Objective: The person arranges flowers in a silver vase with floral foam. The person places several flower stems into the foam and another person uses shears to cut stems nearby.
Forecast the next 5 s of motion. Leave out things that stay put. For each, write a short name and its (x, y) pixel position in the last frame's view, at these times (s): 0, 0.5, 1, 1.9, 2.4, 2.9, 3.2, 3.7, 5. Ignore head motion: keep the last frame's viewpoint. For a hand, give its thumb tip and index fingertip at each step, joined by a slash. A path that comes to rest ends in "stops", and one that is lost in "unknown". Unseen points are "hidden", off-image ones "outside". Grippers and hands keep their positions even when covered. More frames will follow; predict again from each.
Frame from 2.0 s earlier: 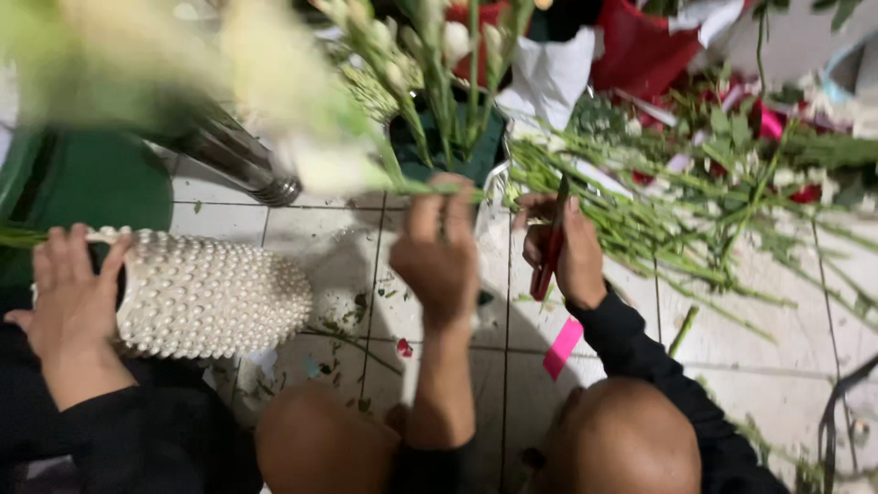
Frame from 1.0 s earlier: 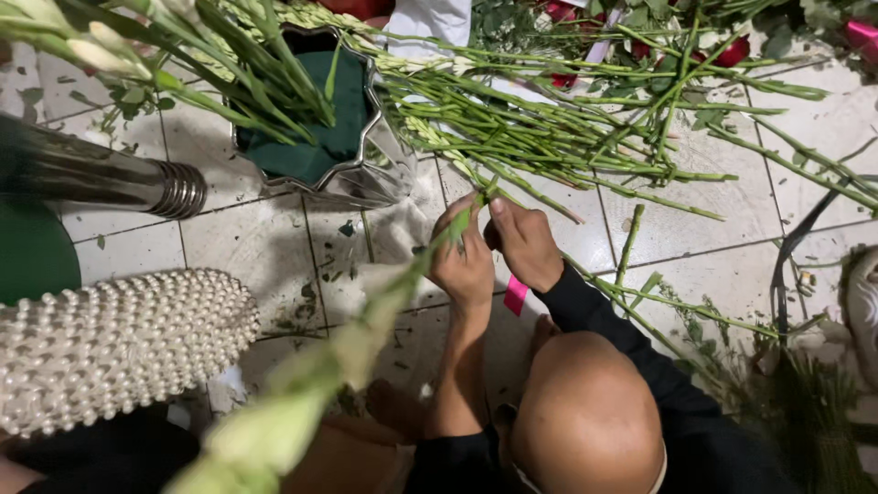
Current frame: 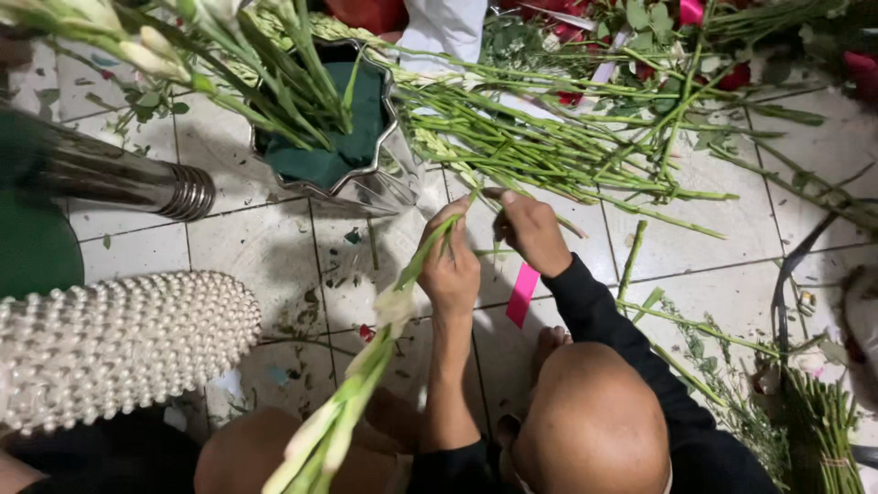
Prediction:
red-handled shears: (499, 226) (511, 229) (460, 219) (461, 213) (449, 204) (455, 192) (435, 148) (416, 153) (408, 142)
tuberose flower stem: (373, 350) (309, 354) (195, 71) (228, 49) (220, 58) (237, 49) (239, 43) (259, 56) (254, 67)
left hand: (457, 215)/(468, 206) (450, 226)/(463, 223) (281, 148)/(284, 144) (295, 133)/(296, 132) (289, 139)/(289, 139) (302, 148)/(297, 141) (299, 151)/(293, 137) (305, 147)/(303, 148) (283, 148)/(285, 144)
right hand: (504, 187)/(491, 228) (505, 203)/(511, 243) (436, 229)/(423, 218) (427, 216)/(417, 204) (412, 208)/(405, 195) (411, 176)/(407, 165) (385, 126)/(397, 96) (372, 131)/(380, 71) (378, 132)/(381, 68)

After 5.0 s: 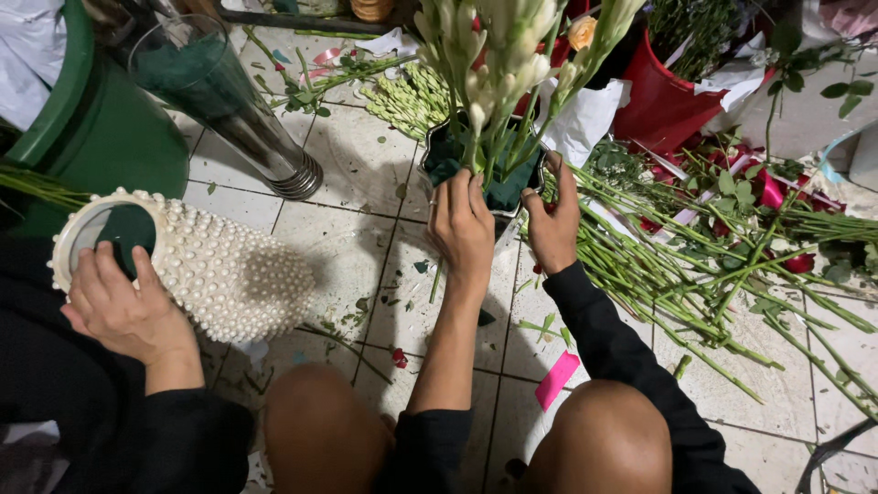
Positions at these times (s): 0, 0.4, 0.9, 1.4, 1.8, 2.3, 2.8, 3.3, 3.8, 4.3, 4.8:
silver vase with floral foam: (487, 176) (487, 176) (487, 176) (482, 177) (480, 190) (481, 190) (474, 187) stops
red-handled shears: (546, 206) (547, 206) (550, 203) (558, 181) (559, 204) (546, 213) (585, 269) (612, 308) (647, 372) (677, 355) (705, 382)
budded tuberose flower stem: hidden hidden hidden hidden hidden hidden hidden (581, 259) (621, 262) (678, 205) (684, 192)
left hand: (476, 173)/(474, 171) (477, 179)/(474, 175) (480, 181)/(475, 177) (455, 189)/(419, 170) (427, 172)/(415, 147) (418, 157)/(424, 133) (400, 184)/(405, 166) (519, 294)/(531, 301) (632, 292)/(633, 279) (681, 307)/(685, 311) (731, 289)/(729, 287)
right hand: (526, 190)/(550, 147) (527, 192)/(549, 148) (529, 190)/(552, 148) (540, 142)/(537, 160) (536, 169)/(540, 163) (520, 199)/(532, 192) (571, 241)/(577, 241) (593, 305)/(594, 306) (626, 348)/(611, 344) (667, 357)/(660, 330) (768, 356)/(727, 340)

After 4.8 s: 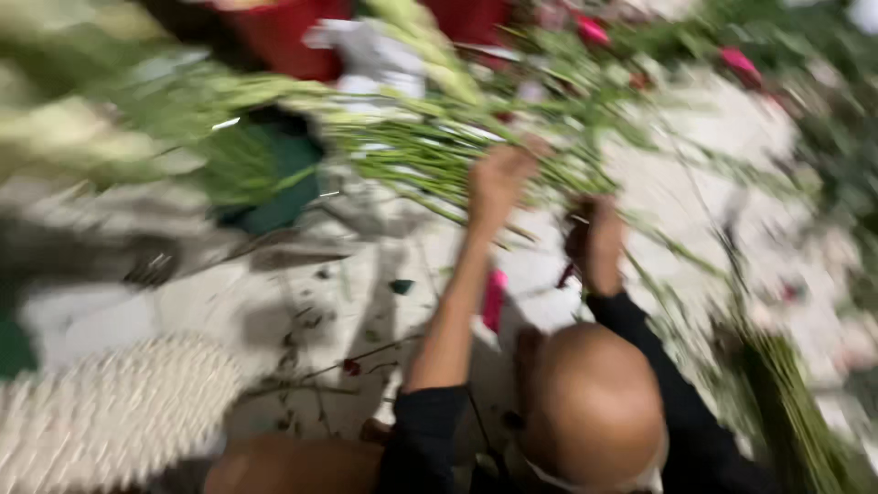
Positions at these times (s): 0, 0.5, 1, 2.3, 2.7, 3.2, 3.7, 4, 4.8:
red-handled shears: (575, 247) (590, 161) (591, 189) (258, 192) (257, 176) (243, 180) (255, 184) (263, 186) (280, 174)
budded tuberose flower stem: (460, 89) (416, 145) (343, 149) (130, 123) (146, 127) (151, 124) (158, 125) (164, 123) (174, 101)
left hand: (545, 159)/(544, 158) (537, 131)/(548, 132) (495, 135)/(505, 129) (197, 195)/(187, 186) (195, 190)/(164, 195) (207, 190)/(202, 190) (218, 192)/(211, 190) (224, 189)/(218, 191) (238, 186)/(233, 189)
right hand: (608, 198)/(577, 199) (612, 138)/(563, 157) (609, 161)/(592, 162) (245, 203)/(232, 194) (257, 186)/(244, 175) (247, 188)/(216, 181) (242, 187)/(237, 190) (246, 190)/(264, 200) (277, 186)/(285, 180)

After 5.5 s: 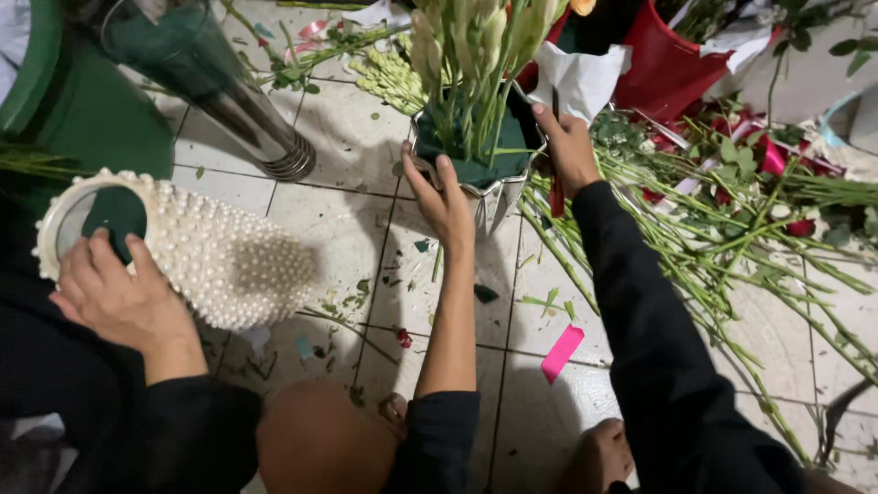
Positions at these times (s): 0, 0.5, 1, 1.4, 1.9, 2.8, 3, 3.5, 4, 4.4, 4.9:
silver vase with floral foam: (473, 158) (488, 174) stops
red-handled shears: (556, 158) (566, 188) (561, 211) (593, 225) (640, 303) (715, 427) (719, 399) (729, 314) (720, 264) (701, 252) (630, 203)
white tuberose flower stem: hidden hidden hidden hidden hidden (690, 219) (777, 243) (673, 259) (626, 278) (603, 125) (638, 125)
left hand: (445, 158)/(409, 147) (425, 154)/(415, 134) (433, 115)/(433, 99) (425, 144)/(420, 139) (495, 274)/(499, 272) (712, 282)/(719, 270) (791, 310)/(791, 303) (723, 267)/(736, 265) (686, 271)/(694, 271) (612, 235)/(609, 232) (574, 241)/(575, 238)
right hand: (535, 109)/(534, 120) (549, 144)/(551, 172) (538, 191)/(537, 230) (576, 203)/(566, 208) (586, 257)/(583, 250) (704, 418)/(698, 429) (758, 404)/(760, 422) (790, 289)/(718, 263) (744, 261)/(734, 237) (673, 236)/(665, 241) (593, 191)/(611, 211)

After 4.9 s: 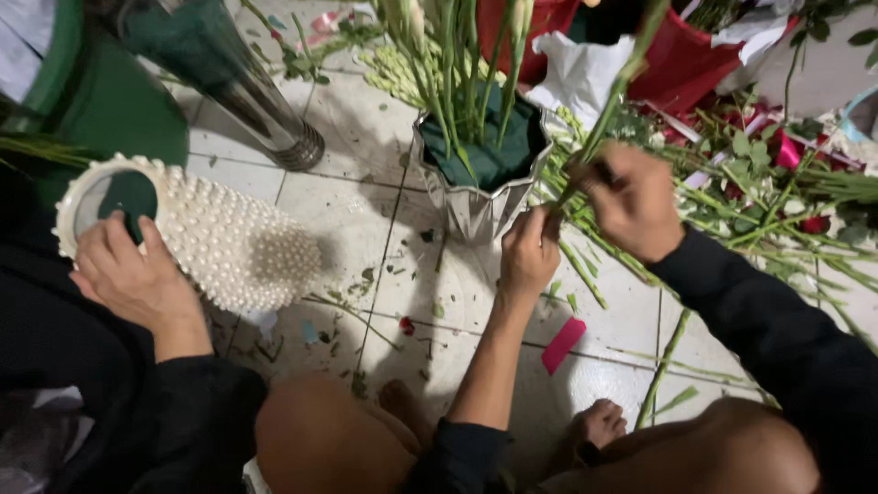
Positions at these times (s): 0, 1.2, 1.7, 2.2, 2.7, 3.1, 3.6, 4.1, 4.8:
red-handled shears: (604, 173) (489, 124) (673, 172) (623, 289) (606, 309) (597, 143) (511, 87) (488, 99) (480, 129)
white tuberose flower stem: (615, 96) (498, 18) (574, 91) (494, 109) (518, 95) (571, 79) (500, 65) (497, 62) (495, 36)
left hand: (556, 216)/(557, 213) (437, 114)/(433, 105) (588, 196)/(591, 187) (666, 220)/(665, 216) (633, 204)/(630, 202) (534, 179)/(541, 172) (432, 219)/(439, 214) (447, 146)/(432, 131) (439, 140)/(433, 125)
right hand: (567, 162)/(585, 182) (490, 133)/(500, 129) (619, 174)/(615, 187) (654, 237)/(615, 245) (609, 274)/(597, 316) (547, 166)/(554, 113) (508, 103)/(500, 100) (495, 115)/(504, 111) (479, 137)/(493, 136)

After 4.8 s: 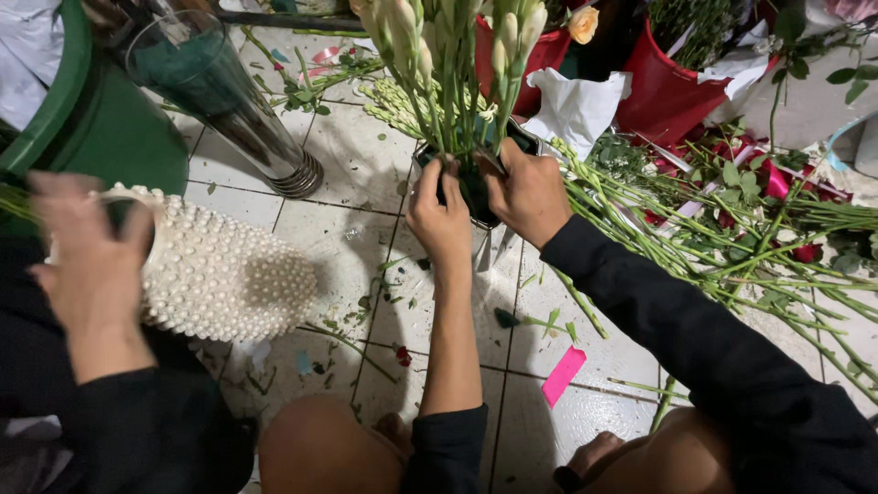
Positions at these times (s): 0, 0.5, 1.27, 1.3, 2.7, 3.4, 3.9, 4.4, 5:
red-handled shears: (490, 162) (489, 168) (494, 171) (496, 171) (569, 231) (697, 365) outside (782, 305) (709, 293)
long tuberose flower stem: hidden hidden hidden hidden hidden (612, 287) (776, 286) (722, 196) (790, 192)
left hand: (449, 172)/(444, 158) (450, 171)/(448, 160) (440, 180)/(430, 162) (439, 181)/(429, 164) (521, 286)/(525, 290) (626, 323)/(632, 329) (771, 295)/(782, 287) (785, 261)/(792, 263) (667, 286)/(676, 263)
right hand: (488, 169)/(502, 168) (491, 177)/(502, 177) (490, 189)/(497, 180) (492, 190)/(499, 181) (551, 236)/(560, 252) (660, 376)/(658, 395) (833, 490)/(819, 484) (815, 305)/(743, 314) (686, 269)/(687, 296)

